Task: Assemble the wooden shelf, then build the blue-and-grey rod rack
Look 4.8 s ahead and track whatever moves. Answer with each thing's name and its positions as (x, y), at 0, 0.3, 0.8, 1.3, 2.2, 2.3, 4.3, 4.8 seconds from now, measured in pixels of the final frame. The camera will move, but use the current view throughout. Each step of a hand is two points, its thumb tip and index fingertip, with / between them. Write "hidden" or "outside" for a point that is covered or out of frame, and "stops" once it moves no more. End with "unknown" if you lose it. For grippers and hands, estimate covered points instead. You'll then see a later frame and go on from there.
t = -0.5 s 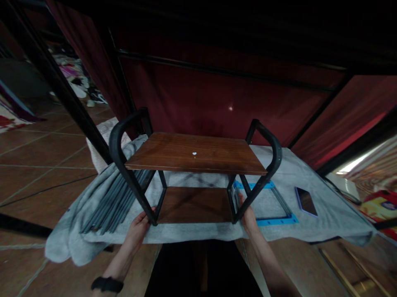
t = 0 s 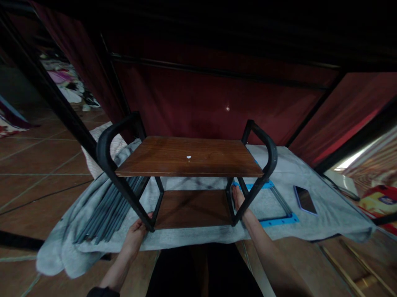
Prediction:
left hand: (153, 221)/(151, 218) (152, 221)/(150, 219) (151, 221)/(149, 219) (151, 222)/(150, 217) (151, 220)/(150, 218) (153, 220)/(151, 218) (161, 187)/(163, 188) (163, 193)/(162, 194)

